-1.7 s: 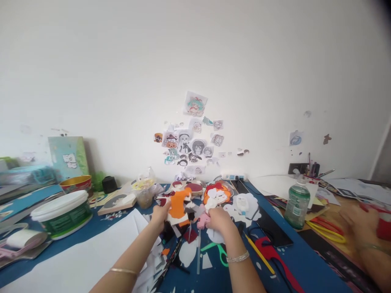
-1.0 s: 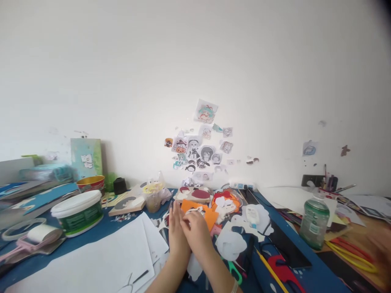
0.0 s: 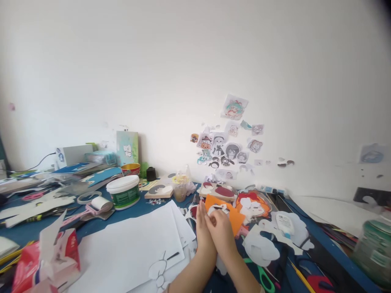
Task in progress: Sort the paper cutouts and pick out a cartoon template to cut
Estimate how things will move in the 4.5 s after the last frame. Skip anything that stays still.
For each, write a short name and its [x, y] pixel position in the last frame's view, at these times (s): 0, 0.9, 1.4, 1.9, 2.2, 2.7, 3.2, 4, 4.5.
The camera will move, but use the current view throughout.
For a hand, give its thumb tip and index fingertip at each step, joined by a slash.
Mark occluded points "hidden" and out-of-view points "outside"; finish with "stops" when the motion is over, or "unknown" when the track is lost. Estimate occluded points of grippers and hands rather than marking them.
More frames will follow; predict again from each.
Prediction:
white cutouts with black outlines: [160, 272] [198, 243] [214, 230] [219, 215] [215, 214] [218, 213] [214, 215] stops
left hand: [207, 223]/[209, 207] [161, 288]/[166, 275] [202, 214]/[200, 210] unknown
right hand: [209, 214]/[208, 220] outside/[188, 285] [212, 229]/[212, 228] [236, 210]/[230, 204] [229, 212]/[224, 210] [229, 212]/[222, 209] [227, 212]/[219, 213] [182, 278]/[180, 245] [190, 253]/[188, 238]

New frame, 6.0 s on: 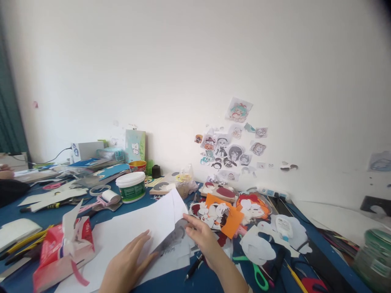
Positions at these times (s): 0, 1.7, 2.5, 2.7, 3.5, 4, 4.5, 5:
SpongeBob template sheet: [178, 210] hidden [155, 208] [140, 200] [165, 212] [181, 216] [178, 212] [202, 197]
large blank white sheet: [134, 234] hidden [114, 242] [110, 237] [122, 237] [136, 237] [129, 236] [144, 223]
printed character sheet: [173, 241] [165, 237] [164, 221] [143, 216] [156, 227] [168, 231] [183, 237] [183, 237]
right hand: [187, 226]/[183, 215] [182, 264]/[180, 235] [180, 240]/[176, 220] [190, 238]/[188, 222] [184, 241]/[185, 223] [188, 224]/[185, 221] [198, 216]/[191, 212] [229, 204]/[229, 192]

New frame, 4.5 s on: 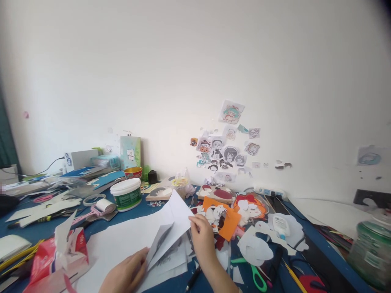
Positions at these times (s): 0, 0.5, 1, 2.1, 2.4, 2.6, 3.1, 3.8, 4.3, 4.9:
SpongeBob template sheet: [174, 218] [197, 201] [180, 195] [172, 201] [170, 199] [170, 199] [169, 204] [167, 204] stops
large blank white sheet: [123, 246] [141, 231] stops
small white paper cutout: hidden hidden [202, 206] [215, 209] [231, 201] [234, 198] [232, 199] [239, 201] [244, 203] [243, 202]
left hand: [145, 263]/[151, 255] [181, 243]/[172, 212] [179, 206]/[176, 217] [171, 205]/[168, 214] [169, 204]/[168, 214] [168, 204]/[166, 217] [164, 202]/[159, 219] stops
right hand: [194, 221]/[187, 217] [223, 207]/[222, 195] [209, 210]/[205, 206] [214, 209]/[211, 211] [230, 200]/[230, 201] [238, 198]/[236, 194] [232, 200]/[233, 200] unknown

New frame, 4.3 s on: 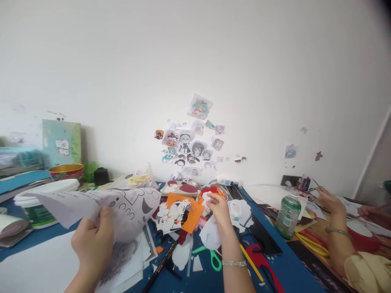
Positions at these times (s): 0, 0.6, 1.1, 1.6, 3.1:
SpongeBob template sheet: [115, 210] [114, 212] [113, 212] [113, 213] [164, 209]
green-handled scissors: [211, 256] [211, 256] [211, 256] [204, 255] [185, 283]
left hand: [108, 208]/[102, 233] [109, 209]/[98, 232] [109, 209]/[100, 230] [109, 209]/[102, 228] [160, 230]/[169, 226]
right hand: [203, 205]/[199, 203] [204, 201]/[201, 201] [199, 202]/[199, 203] [202, 257]/[197, 253] [178, 205]/[180, 210]

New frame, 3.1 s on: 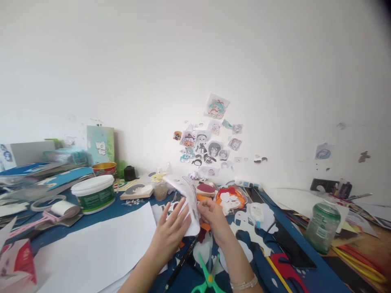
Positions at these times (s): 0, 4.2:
SpongeBob template sheet: [186, 205] [166, 182]
left hand: [182, 224]/[191, 222] [159, 202]/[158, 194]

